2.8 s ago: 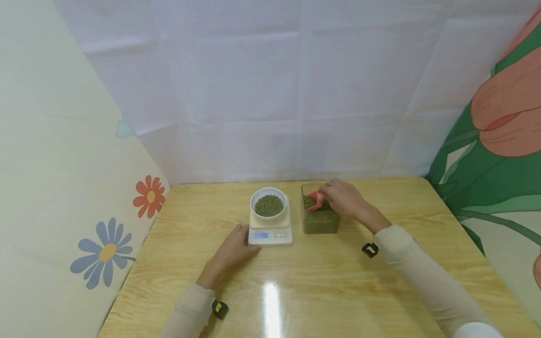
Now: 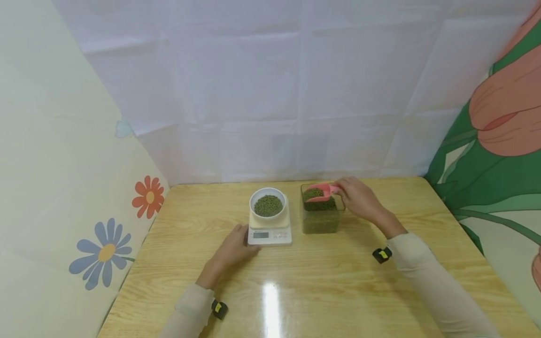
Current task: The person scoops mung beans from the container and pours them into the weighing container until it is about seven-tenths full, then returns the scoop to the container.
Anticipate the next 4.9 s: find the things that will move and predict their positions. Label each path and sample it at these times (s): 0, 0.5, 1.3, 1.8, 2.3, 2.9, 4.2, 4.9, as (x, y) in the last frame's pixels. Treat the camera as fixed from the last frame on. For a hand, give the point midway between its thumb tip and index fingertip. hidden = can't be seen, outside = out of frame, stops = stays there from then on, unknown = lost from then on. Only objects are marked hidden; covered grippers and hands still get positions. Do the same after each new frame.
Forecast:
pink plastic scoop: (318, 192) (319, 191) (319, 185) (314, 182) (305, 182) (295, 183) (284, 191) (284, 190)
right hand: (337, 190) (339, 189) (338, 185) (332, 182) (323, 182) (311, 183) (299, 187) (298, 188)

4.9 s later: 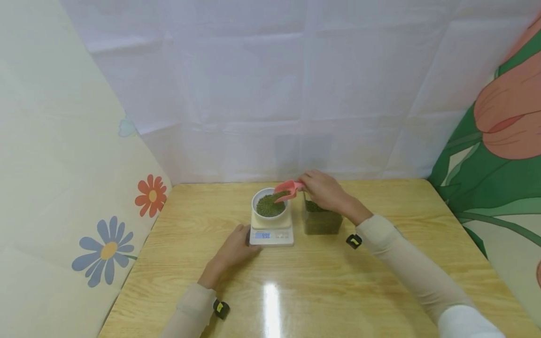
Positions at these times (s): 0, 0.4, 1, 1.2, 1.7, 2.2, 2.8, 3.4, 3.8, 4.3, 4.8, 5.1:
pink plastic scoop: (287, 191) (286, 191) (286, 191) (286, 192) (288, 192) (294, 190) (303, 188) (317, 184) (328, 190) (331, 199) (327, 204) (324, 204)
right hand: (301, 188) (300, 188) (300, 188) (301, 189) (303, 188) (310, 189) (320, 187) (335, 182) (343, 186) (342, 197) (337, 201) (332, 201)

